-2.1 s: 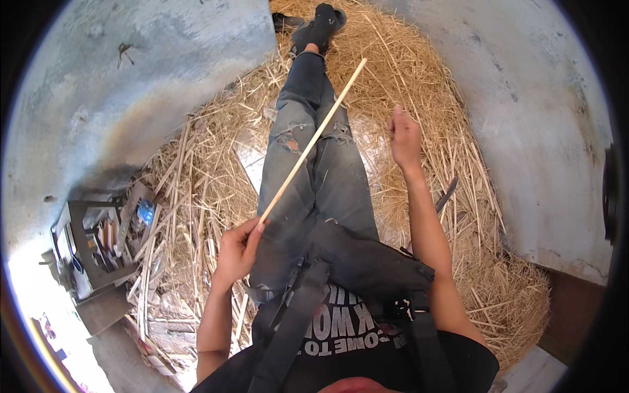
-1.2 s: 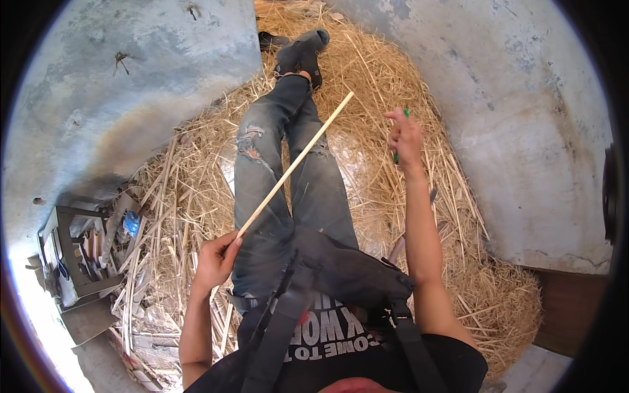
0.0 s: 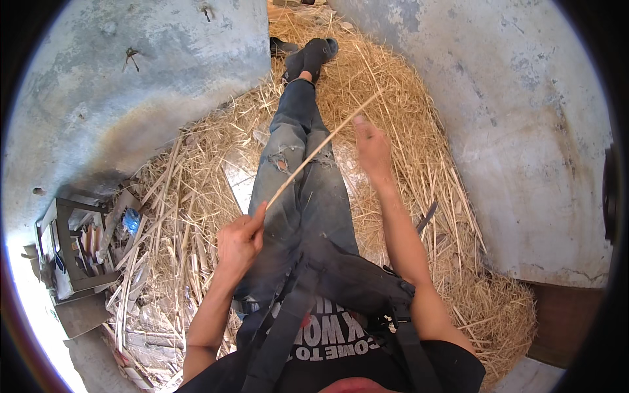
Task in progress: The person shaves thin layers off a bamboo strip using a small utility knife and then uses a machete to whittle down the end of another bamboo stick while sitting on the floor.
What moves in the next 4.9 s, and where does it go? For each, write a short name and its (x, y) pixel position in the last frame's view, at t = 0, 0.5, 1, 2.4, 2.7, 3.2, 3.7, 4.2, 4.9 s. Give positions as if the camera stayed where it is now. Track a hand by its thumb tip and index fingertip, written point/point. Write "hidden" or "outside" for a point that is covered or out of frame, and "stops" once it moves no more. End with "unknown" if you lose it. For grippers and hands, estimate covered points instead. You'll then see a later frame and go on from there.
thin bamboo strip: (321, 145) (321, 149) (309, 164) (304, 166) (305, 165) (299, 162) stops
green utility knife: (337, 155) (331, 161) hidden hidden (317, 159) (290, 182) (291, 188) (308, 162) (289, 189)
left hand: (258, 225)/(266, 205) (254, 234)/(262, 214) (239, 239)/(246, 223) (249, 229)/(254, 218) (251, 228)/(255, 217) (253, 225)/(253, 219) (255, 223)/(255, 218) stops
right hand: (355, 120)/(357, 134) (321, 159)/(328, 161) (396, 131)/(385, 142) (323, 154)/(319, 161) (316, 158)/(312, 163) (296, 175)/(296, 182) (294, 180)/(289, 187) (306, 160)/(303, 166) (290, 178)/(288, 184)

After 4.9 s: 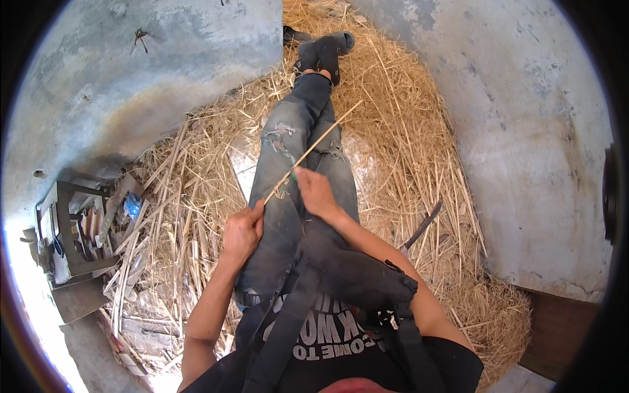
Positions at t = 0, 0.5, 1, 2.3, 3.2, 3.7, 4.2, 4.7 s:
green utility knife: (295, 179) (305, 176) (321, 163) (301, 174) (301, 181) hidden hidden hidden
left hand: (260, 215)/(263, 205) (259, 214)/(264, 200) (261, 209)/(262, 197) (265, 202)/(261, 197) stops
right hand: (297, 168)/(294, 174) (289, 176)/(295, 182) (310, 157)/(317, 170) (302, 166)/(307, 187) (299, 165)/(301, 187) (290, 168)/(298, 178) (309, 145)/(309, 159) (293, 163)/(296, 175)

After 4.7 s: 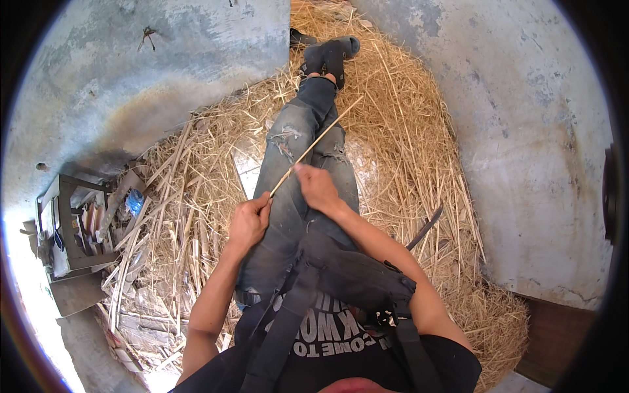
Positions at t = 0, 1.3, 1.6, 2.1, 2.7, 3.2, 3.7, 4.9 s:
thin bamboo strip: (314, 143) (315, 139) (312, 139) (315, 138) (309, 146) (309, 138) (330, 117) (330, 114)
green utility knife: hidden hidden hidden hidden hidden hidden (382, 147) (326, 162)
left hand: (270, 202)/(266, 197) (271, 196)/(275, 194) (269, 195)/(275, 196) (268, 194)/(274, 199) (266, 201)/(272, 205) (266, 197)/(273, 203) (275, 195)/(283, 196) (285, 194)/(286, 177)
right hand: (298, 165)/(300, 177) (289, 176)/(295, 188) (302, 154)/(306, 167) (290, 174)/(295, 186) (296, 164)/(300, 176) (288, 189)/(294, 202) (361, 142)/(369, 140) (313, 164)/(329, 164)

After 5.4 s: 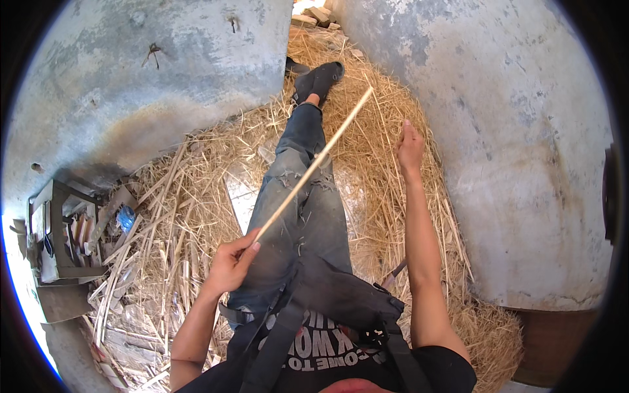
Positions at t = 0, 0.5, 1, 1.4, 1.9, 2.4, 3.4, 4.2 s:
thin bamboo strip: (316, 163) (317, 178) (298, 198) (325, 164) (324, 148) (314, 162) (307, 172) (302, 196)
green utility knife: hidden hidden hidden (366, 150) (315, 189) (295, 214) (329, 173) hidden
left hand: (258, 247)/(259, 230) (259, 252)/(259, 239) (234, 268)/(238, 253) (258, 247)/(260, 231) (276, 223)/(282, 217) (268, 235)/(274, 228) (259, 243)/(265, 236) (238, 262)/(244, 254)
right hand: (398, 122)/(391, 133) (363, 126)/(361, 141) (416, 109)/(411, 129) (351, 132)/(342, 136) (298, 191)/(309, 197) (288, 208)/(297, 205) (309, 178)/(318, 187) (362, 135)/(364, 157)

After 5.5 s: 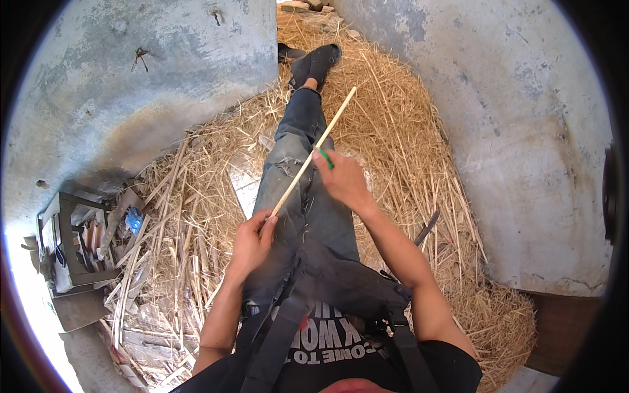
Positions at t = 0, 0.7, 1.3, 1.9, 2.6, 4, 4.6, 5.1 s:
thin bamboo strip: (316, 150) (311, 148) (305, 143) (313, 149) (324, 146) (312, 143) (301, 169) (290, 190)
green utility knife: (327, 159) (304, 185) (321, 167) (298, 198) (329, 169) (304, 188) (387, 144) (317, 174)
left hand: (275, 219)/(276, 215) (269, 224)/(273, 222) (271, 213)/(270, 208) (276, 221)/(275, 217) (276, 215)/(278, 211) (271, 209)/(279, 224) (249, 238)/(255, 254) (271, 219)/(277, 221)
right hand: (310, 162)/(318, 167) (300, 177)/(309, 176) (311, 168)/(321, 172) (295, 189)/(304, 191) (314, 153)/(306, 160) (289, 195)/(301, 194) (390, 113)/(374, 129) (294, 174)/(299, 184)

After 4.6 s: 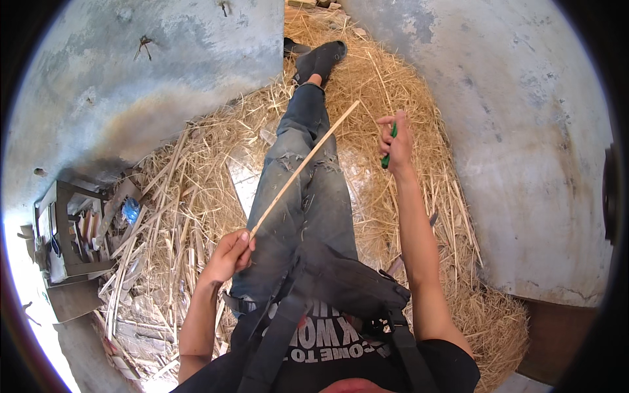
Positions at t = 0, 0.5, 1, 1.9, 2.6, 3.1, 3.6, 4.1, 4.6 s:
thin bamboo strip: (303, 165) (291, 186) (273, 202) (305, 181) (299, 174) (309, 163) (308, 160) (309, 158) (307, 152)
green utility knife: (390, 143) (320, 170) (323, 162) (362, 158) (304, 179) (342, 165) (305, 179) (296, 191) (293, 190)
left hand: (248, 233)/(253, 250) (271, 214)/(277, 216) (269, 214)/(270, 213) (271, 219)/(272, 213) (252, 222)/(249, 223) (238, 231)/(238, 229) (246, 226)/(247, 231) stops
right hand: (395, 112)/(378, 128) (296, 169)/(301, 180) (303, 164)/(312, 170) (345, 142)/(341, 146) (303, 181)/(304, 180) (329, 150)/(327, 155) (302, 176)/(309, 182) (291, 185)/(305, 196) (294, 177)/(310, 184)

